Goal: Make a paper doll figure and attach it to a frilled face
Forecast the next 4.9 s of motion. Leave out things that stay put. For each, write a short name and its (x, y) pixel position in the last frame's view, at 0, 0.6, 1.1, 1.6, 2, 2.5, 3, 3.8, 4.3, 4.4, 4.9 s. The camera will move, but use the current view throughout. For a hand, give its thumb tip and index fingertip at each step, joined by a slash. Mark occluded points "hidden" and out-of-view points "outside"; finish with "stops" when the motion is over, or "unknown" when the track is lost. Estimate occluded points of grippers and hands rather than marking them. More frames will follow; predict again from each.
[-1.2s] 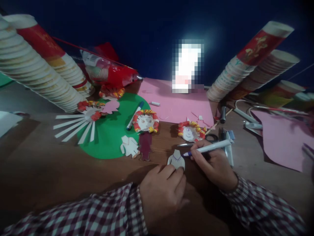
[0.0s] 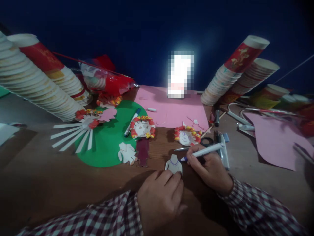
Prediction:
left hand: (188, 204)/(183, 182) (188, 206)/(183, 182) (188, 204)/(183, 182) (188, 204)/(183, 182) (187, 203)/(183, 182) (187, 201)/(183, 180) (186, 199)/(183, 178) stops

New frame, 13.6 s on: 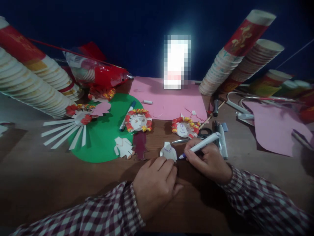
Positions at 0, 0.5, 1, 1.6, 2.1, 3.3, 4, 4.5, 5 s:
white marker with purple tip: (200, 146) (199, 146) (199, 146) (199, 147) (200, 146) (198, 147) (204, 143) (209, 153) (207, 158)
right hand: (186, 151)/(186, 154) (186, 152)/(185, 154) (185, 151)/(186, 155) (185, 152)/(185, 155) (186, 151)/(186, 155) (185, 152)/(185, 155) (190, 146)/(190, 151) (192, 153)/(187, 151) (187, 157)/(188, 158)

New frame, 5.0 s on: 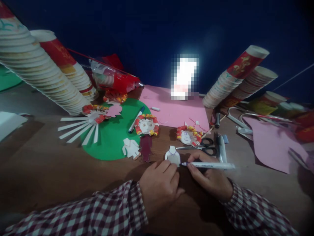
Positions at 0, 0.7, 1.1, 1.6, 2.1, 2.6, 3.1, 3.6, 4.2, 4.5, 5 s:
white marker with purple tip: (209, 165) (206, 165) (210, 163) (212, 159) (213, 160) (211, 164) (211, 163) (209, 162) (210, 159) stops
left hand: (184, 189)/(177, 177) (184, 190)/(177, 176) (184, 190)/(177, 177) (197, 216)/(185, 203) (166, 151)/(171, 149) (170, 160)/(174, 158) (171, 160)/(174, 158) (173, 170)/(172, 169) stops
right hand: (191, 163)/(191, 164) (188, 163)/(189, 164) (191, 162)/(191, 163) (193, 157)/(194, 160) (192, 158)/(192, 159) (190, 162)/(191, 164) (191, 161)/(192, 165) (190, 160)/(190, 162) (191, 157)/(189, 157) stops

